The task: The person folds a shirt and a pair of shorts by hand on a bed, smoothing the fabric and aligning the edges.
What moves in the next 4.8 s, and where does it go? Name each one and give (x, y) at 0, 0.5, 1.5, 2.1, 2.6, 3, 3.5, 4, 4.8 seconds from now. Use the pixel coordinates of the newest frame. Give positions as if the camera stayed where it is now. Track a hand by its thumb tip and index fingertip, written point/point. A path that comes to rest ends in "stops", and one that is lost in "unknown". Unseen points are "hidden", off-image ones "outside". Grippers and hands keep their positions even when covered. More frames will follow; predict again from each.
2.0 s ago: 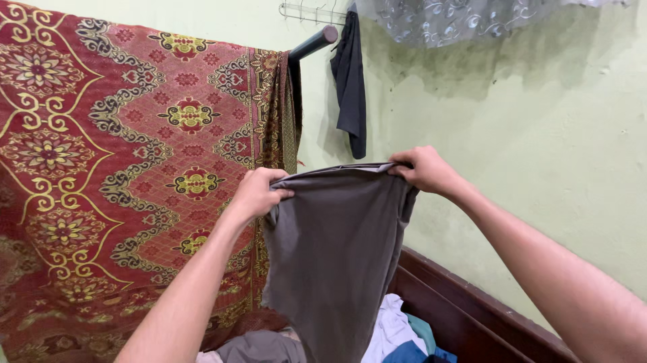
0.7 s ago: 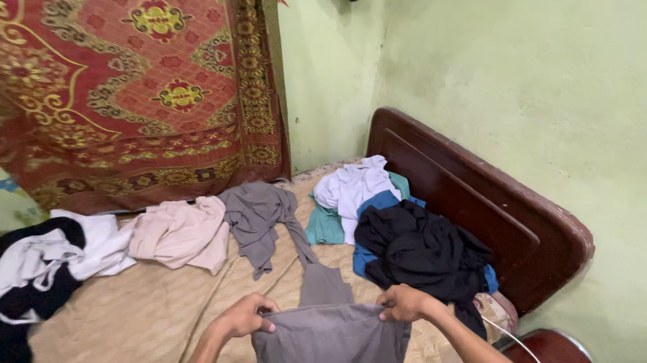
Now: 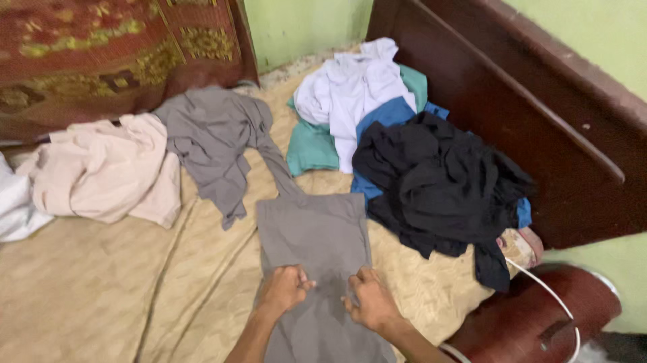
gray shorts: (318, 277) (329, 303) (363, 321) (335, 292) (335, 292) (335, 293) (326, 276) (269, 350) (260, 336)
left hand: (310, 280)/(306, 279) outside (315, 239)/(319, 218) (322, 304)/(320, 299) (320, 281)/(313, 252) (301, 282)/(302, 262) (277, 271)/(274, 252) outside/(288, 353) outside/(205, 337)
right hand: (349, 300)/(353, 283) outside/(374, 362) (417, 227)/(404, 213) (376, 305)/(382, 296) (341, 296)/(347, 261) (354, 277)/(357, 236) (362, 256)/(369, 234) (362, 332)/(369, 312) outside/(298, 349)

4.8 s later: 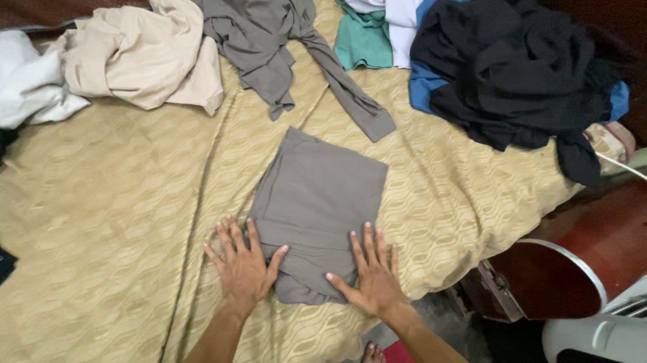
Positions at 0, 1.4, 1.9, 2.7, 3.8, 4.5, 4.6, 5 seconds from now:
gray shorts: (316, 217) (308, 215) (320, 188) (309, 170) (290, 164) (210, 147) (209, 147) (188, 122)
left hand: (285, 247)/(260, 216) (275, 240)/(280, 231) (313, 176)/(315, 159) (305, 115)/(307, 149) (278, 160)/(252, 160) (194, 140)/(161, 127) (205, 122)/(188, 117) (275, 82)/(259, 58)
right hand: (329, 277)/(356, 230) (343, 242)/(339, 226) (344, 176)/(361, 158) (327, 157)/(341, 137) (297, 177)/(318, 184) (251, 149)/(271, 140) (258, 147)/(275, 143) (282, 109)/(290, 108)

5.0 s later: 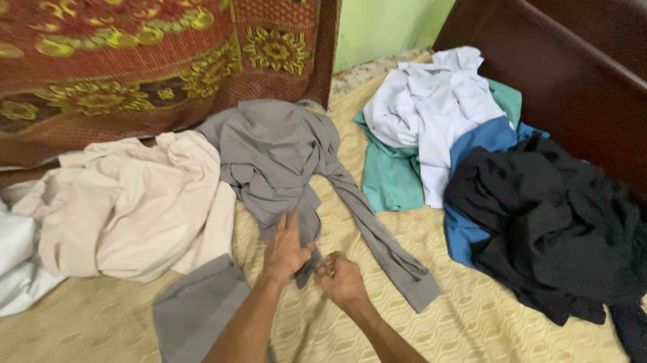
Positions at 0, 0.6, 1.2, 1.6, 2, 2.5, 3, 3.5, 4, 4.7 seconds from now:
gray long-sleeved shirt: (275, 161) (300, 218) (341, 305) (337, 304) outside hidden hidden hidden hidden hidden
left hand: (315, 240)/(293, 209) (317, 319)/(324, 311) (313, 357)/(314, 290) (301, 274)/(290, 254) (261, 181)/(265, 181) unknown
right hand: (321, 268)/(328, 263) (342, 280)/(336, 247) (379, 352)/(381, 321) (385, 293)/(383, 278) outside/(562, 261) unknown

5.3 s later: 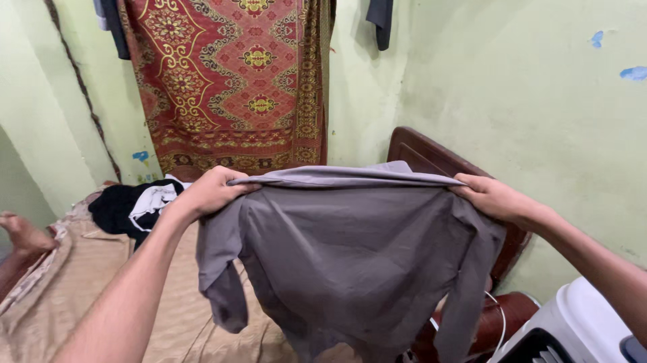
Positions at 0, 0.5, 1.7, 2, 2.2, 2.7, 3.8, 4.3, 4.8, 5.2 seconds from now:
gray long-sleeved shirt: (352, 262) (337, 263) (317, 216) (322, 241) (317, 251) (332, 226) (310, 253) (307, 230) (297, 232) (309, 257)
left hand: (250, 187)/(259, 184) (247, 198)/(248, 197) (271, 189)/(262, 182) (317, 226)/(313, 228) (340, 234)/(337, 235) (383, 247)/(380, 232) (263, 250)/(254, 247) (277, 224)/(278, 232) (214, 219)/(212, 227) (262, 257)/(259, 266)
right hand: (451, 188)/(440, 190) (451, 193)/(440, 184) (363, 189)/(372, 185) (373, 246)/(382, 251) (375, 266)/(389, 264) (387, 242)/(390, 243) (317, 232)/(322, 236) (281, 234)/(287, 231) (278, 228)/(282, 230) (323, 253)/(327, 260)

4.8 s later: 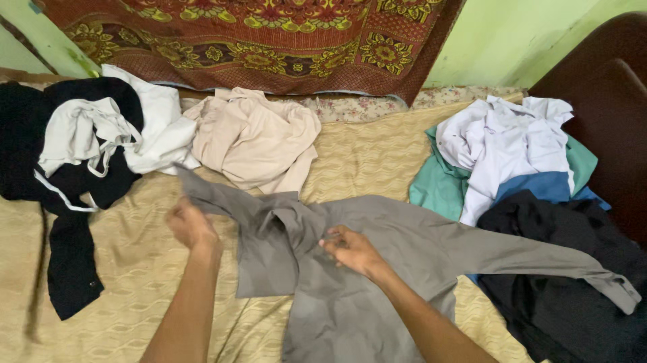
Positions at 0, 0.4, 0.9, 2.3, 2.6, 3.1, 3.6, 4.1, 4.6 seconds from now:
gray long-sleeved shirt: (364, 277) (375, 293) (377, 308) outside outside (391, 362) (395, 362) outside outside
left hand: (185, 198)/(186, 206) (286, 267)/(281, 274) (305, 347)/(281, 339) outside outside (314, 351)/(296, 351) outside outside outside
right hand: (322, 243)/(328, 232) (406, 301)/(409, 309) outside/(455, 354) outside outside outside/(483, 355) outside outside outside

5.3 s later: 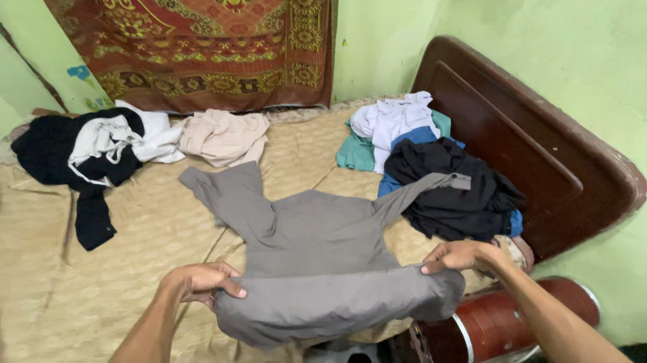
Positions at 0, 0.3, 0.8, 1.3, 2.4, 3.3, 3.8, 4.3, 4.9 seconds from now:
gray long-sleeved shirt: (329, 267) (327, 269) (319, 250) (319, 248) (320, 248) (324, 248) (323, 248) (320, 252) (318, 237)
left hand: (244, 294)/(252, 292) (249, 281)/(250, 278) (272, 235)/(266, 223) (281, 283)/(281, 261) (287, 277)/(280, 263) (276, 299)/(288, 287) (275, 251)/(278, 245) (258, 241)/(257, 245) (250, 214)/(259, 208)
right hand: (424, 273)/(421, 278) (409, 279)/(406, 282) (371, 241)/(369, 230) (366, 280)/(363, 266) (376, 267)/(376, 261) (389, 286)/(383, 282) (366, 260)/(365, 245) (378, 256)/(376, 246) (374, 214)/(374, 211)

